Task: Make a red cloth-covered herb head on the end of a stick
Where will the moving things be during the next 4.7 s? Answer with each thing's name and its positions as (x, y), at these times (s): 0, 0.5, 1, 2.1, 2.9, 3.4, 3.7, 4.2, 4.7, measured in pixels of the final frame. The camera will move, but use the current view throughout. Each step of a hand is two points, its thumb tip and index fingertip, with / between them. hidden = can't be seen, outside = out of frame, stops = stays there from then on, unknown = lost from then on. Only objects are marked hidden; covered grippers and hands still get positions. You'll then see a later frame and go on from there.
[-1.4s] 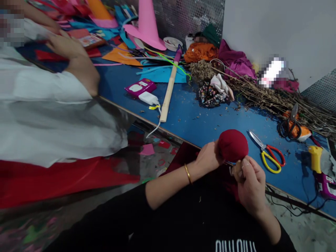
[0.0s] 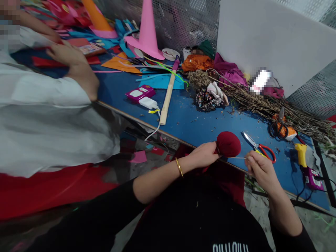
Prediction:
stick with red cloth-covered head: (228, 144) (236, 163) (224, 133) (226, 142) (217, 100) (229, 69) (228, 94) (239, 104) (242, 110)
thin white string: (236, 157) (228, 143) (227, 150) (223, 159) (219, 137) (222, 116) (223, 118) (230, 122) (232, 124)
left hand: (222, 155)/(221, 151) (218, 166)/(225, 163) (220, 147)/(222, 145) (224, 160)/(225, 154) (221, 124)/(213, 121) (224, 101)/(219, 99) (226, 114)/(219, 112) (237, 119)/(226, 120) (243, 124)/(232, 125)
right hand: (247, 157)/(246, 168) (227, 134)/(230, 140) (234, 152)/(230, 160) (239, 147)/(240, 161) (248, 149)/(243, 148) (202, 150)/(205, 152) (245, 176)/(236, 172) (251, 189)/(232, 186) (230, 128)/(226, 128)

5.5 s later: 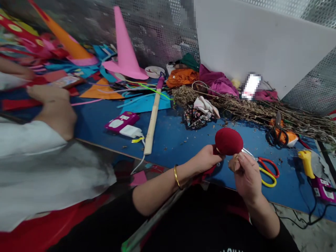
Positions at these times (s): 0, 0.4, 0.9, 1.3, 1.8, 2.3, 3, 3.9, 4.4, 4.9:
stick with red cloth-covered head: (229, 141) (229, 148) (236, 174) (233, 173) (235, 147) (233, 145) (233, 146) (228, 141) (228, 141) (231, 144)
thin white string: (227, 157) (227, 165) (223, 163) (225, 163) (228, 163) (224, 155) (226, 158) (225, 156) (224, 158) (226, 161)
left hand: (228, 159)/(227, 157) (226, 163)/(228, 160) (226, 185)/(226, 180) (230, 189)/(229, 179) (233, 158)/(227, 159) (228, 163)/(227, 156) (226, 162)/(229, 157) (223, 158)/(221, 158) (223, 158)/(222, 155) (217, 155)/(220, 155)
right hand: (240, 154)/(238, 170) (239, 162)/(238, 179) (221, 150)/(225, 162) (231, 158)/(232, 165) (236, 171)/(229, 176) (238, 162)/(230, 170) (235, 151)/(240, 165) (227, 146)/(226, 158) (228, 148)/(227, 160) (229, 149)/(228, 161)

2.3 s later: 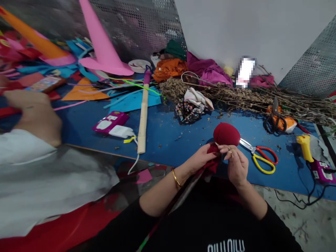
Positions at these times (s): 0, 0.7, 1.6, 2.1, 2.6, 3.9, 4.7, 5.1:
stick with red cloth-covered head: (226, 135) (228, 137) (222, 131) (222, 132) (224, 134) (224, 131) (218, 133) (218, 133)
thin white string: (219, 147) (221, 149) (219, 148) (219, 149) (222, 153) (213, 140) (211, 140) (209, 139)
left hand: (224, 154)/(224, 147) (223, 153)/(226, 148) (220, 150)/(218, 150) (220, 149)/(218, 147) (213, 147)/(216, 147) (215, 138)/(217, 133) (218, 143)/(217, 148) (217, 143)/(215, 149)
right hand: (233, 153)/(226, 161) (230, 142)/(236, 155) (220, 137)/(220, 149) (221, 139)/(222, 151) (223, 140)/(223, 152) (217, 148)/(217, 156) (217, 145)/(214, 138) (218, 144)/(216, 147)

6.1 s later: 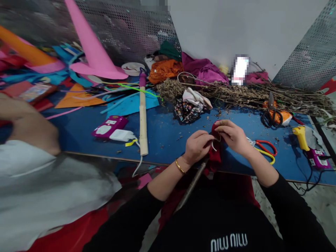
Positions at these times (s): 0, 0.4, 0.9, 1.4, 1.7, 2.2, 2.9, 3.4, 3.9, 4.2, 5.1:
thin white string: (214, 145) (215, 146) (214, 142) (212, 137) (216, 138) (212, 140) (212, 138) (209, 139) (213, 135) (213, 136) (215, 132)
left hand: (212, 140)/(215, 140) (212, 141)/(216, 140) (213, 138)/(215, 140) (213, 136)/(211, 138) (210, 135)/(206, 137) (215, 127)/(210, 133) (215, 127)/(208, 131) (210, 125)/(206, 131) (215, 132)/(213, 133) (213, 137)/(215, 137) (216, 134)/(216, 137)
right hand: (221, 131)/(215, 133) (219, 137)/(213, 141) (220, 139)/(224, 142) (217, 137)/(220, 141) (220, 144)/(224, 148) (214, 145)/(217, 149) (213, 140)/(218, 142) (211, 140)/(215, 144) (213, 136)/(215, 137) (214, 133)/(218, 139) (216, 128)/(219, 134)

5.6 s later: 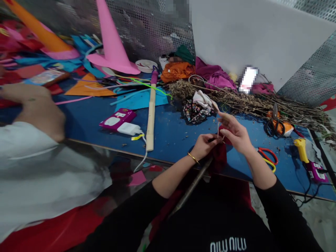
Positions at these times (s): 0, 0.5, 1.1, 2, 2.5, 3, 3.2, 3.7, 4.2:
thin white string: (218, 131) (217, 137) (221, 134) (214, 151) (221, 141) (219, 141) (222, 142) stops
left hand: (222, 140)/(221, 143) (222, 141)/(221, 139) (218, 140)/(221, 140) (218, 142)/(221, 143) (215, 139)/(216, 137) (220, 129)/(218, 137) (224, 130)/(220, 139) (225, 133)/(222, 142) (222, 130)/(220, 140)
right hand: (219, 131)/(215, 121) (225, 143)/(222, 145) (225, 136)/(218, 136) (223, 139)/(221, 141) (226, 145)/(225, 148) (225, 144)/(227, 151) (229, 147)/(229, 154) (230, 152)/(233, 160) (224, 158)/(228, 164)

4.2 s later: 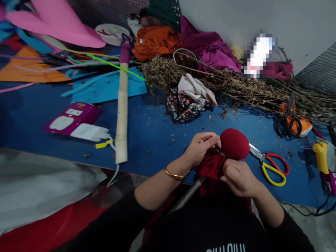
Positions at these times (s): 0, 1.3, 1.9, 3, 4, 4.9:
stick with red cloth-covered head: (234, 144) (274, 175) (248, 156) (230, 130) (230, 130) (233, 132)
thin white string: (220, 153) (231, 210) (200, 214) hidden hidden (215, 146)
left hand: (222, 137)/(218, 149) (218, 211)/(214, 206) (240, 211)/(237, 170) unknown
right hand: (222, 179)/(228, 184) (245, 207)/(225, 185) (211, 207)/(209, 182) (219, 193)/(217, 185) (222, 171)/(219, 171) (225, 167)/(235, 149)

